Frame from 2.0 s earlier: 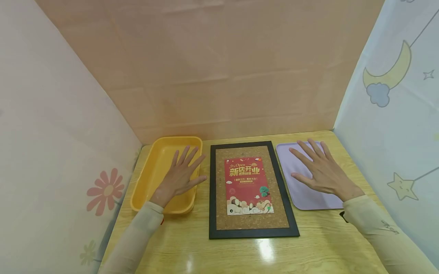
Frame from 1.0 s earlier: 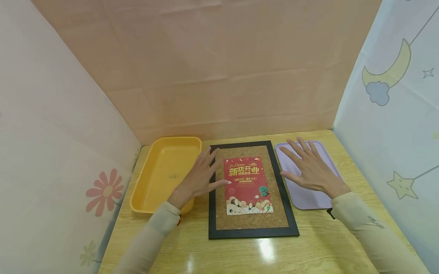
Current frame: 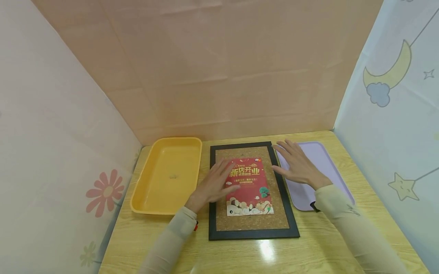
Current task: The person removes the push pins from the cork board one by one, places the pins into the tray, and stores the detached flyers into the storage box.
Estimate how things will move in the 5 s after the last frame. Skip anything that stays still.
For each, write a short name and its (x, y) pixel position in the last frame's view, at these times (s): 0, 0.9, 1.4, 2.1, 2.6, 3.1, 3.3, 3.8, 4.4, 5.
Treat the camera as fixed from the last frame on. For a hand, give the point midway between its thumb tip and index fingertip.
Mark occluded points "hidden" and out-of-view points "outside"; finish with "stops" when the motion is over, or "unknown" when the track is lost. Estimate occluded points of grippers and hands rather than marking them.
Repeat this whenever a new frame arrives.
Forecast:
right hand: (278, 158) (267, 158) (264, 159) stops

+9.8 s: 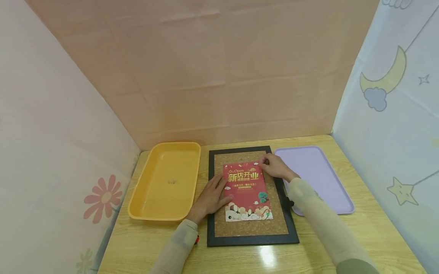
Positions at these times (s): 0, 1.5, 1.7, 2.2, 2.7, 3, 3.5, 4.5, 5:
orange push pin: (259, 164) (290, 166) (294, 165) (297, 164) (294, 162) (291, 162) (288, 163) stops
right hand: (264, 166) (295, 168) (300, 167) (303, 166) (300, 164) (297, 164) (295, 163) stops

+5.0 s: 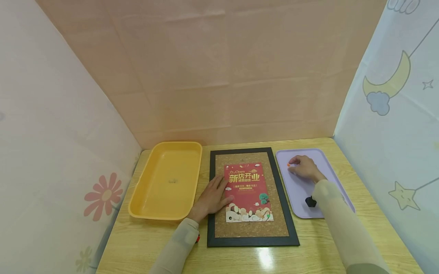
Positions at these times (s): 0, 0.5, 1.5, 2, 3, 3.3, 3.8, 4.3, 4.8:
right hand: (295, 167) (296, 166) (294, 172) (286, 183) (274, 209) (272, 215) (271, 221) stops

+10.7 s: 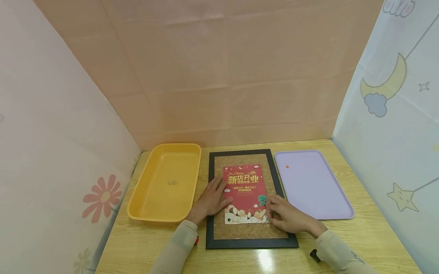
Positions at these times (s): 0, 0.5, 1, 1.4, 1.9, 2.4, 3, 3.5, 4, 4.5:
green push pin: (270, 218) (271, 216) (275, 208) (281, 196) (288, 187) (292, 178) (296, 171) (298, 167) stops
right hand: (274, 223) (275, 221) (281, 212) (287, 199) (294, 189) (299, 180) (301, 173) (303, 169) stops

